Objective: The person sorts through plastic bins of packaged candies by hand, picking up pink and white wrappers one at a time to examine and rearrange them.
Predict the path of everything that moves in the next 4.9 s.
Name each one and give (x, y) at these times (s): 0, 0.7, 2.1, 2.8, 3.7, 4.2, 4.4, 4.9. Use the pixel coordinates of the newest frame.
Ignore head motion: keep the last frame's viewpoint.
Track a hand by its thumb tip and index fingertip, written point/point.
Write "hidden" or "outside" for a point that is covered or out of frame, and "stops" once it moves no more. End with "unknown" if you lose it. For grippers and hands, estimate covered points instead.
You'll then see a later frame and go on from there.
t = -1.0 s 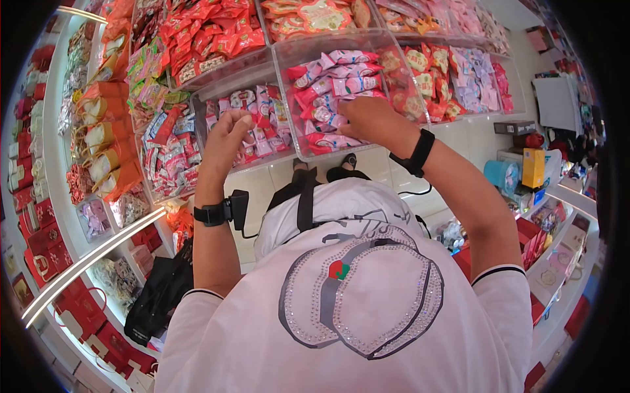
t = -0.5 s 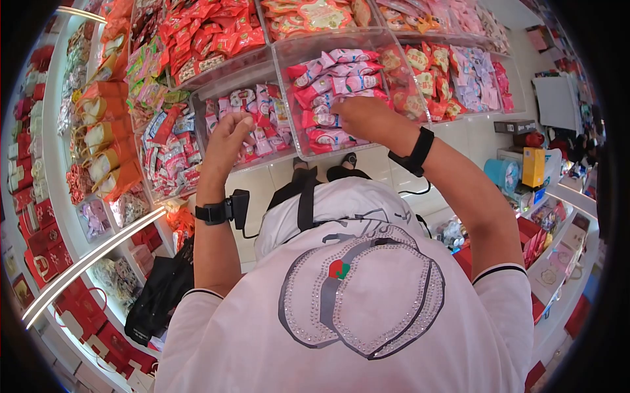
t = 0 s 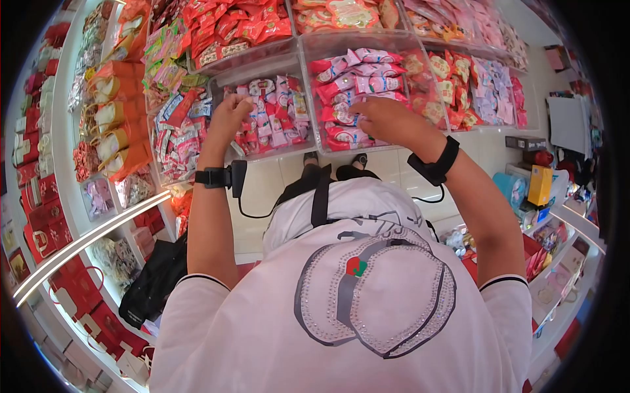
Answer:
pink and white candy packet: hidden hidden (337, 81) (340, 97) (335, 86) stops
left hand: (250, 101)/(249, 102) (286, 105)/(273, 103) (320, 78)/(326, 77) (285, 96)/(282, 94) (236, 101)/(231, 101) (261, 110)/(240, 102) (261, 113)/(241, 103) (250, 115)/(244, 116)
right hand: (364, 122)/(353, 109) (389, 107)/(382, 100) (368, 81)/(360, 69) (367, 99)/(360, 95) (349, 86)/(343, 83) (359, 76)/(357, 75) (357, 78)/(354, 76) (351, 76)/(348, 75)

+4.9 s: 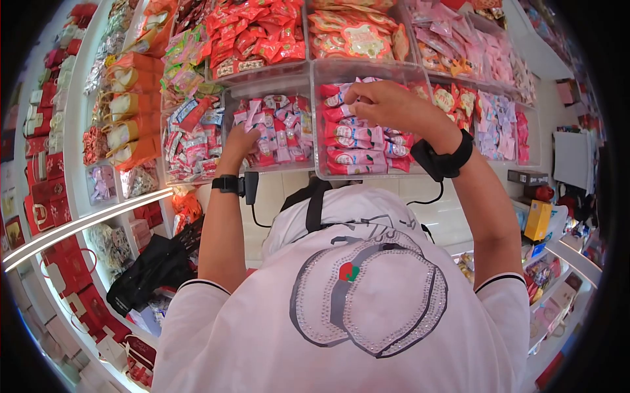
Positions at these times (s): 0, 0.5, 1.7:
pink and white candy packet: hidden (270, 112) (342, 95)
pink and white candy packet: hidden (244, 97) (263, 101)
left hand: (259, 130)/(253, 129) (257, 98)/(264, 92) (274, 102)/(282, 101)
right hand: (353, 107)/(352, 105) (326, 92)/(307, 77) (358, 109)/(358, 106)

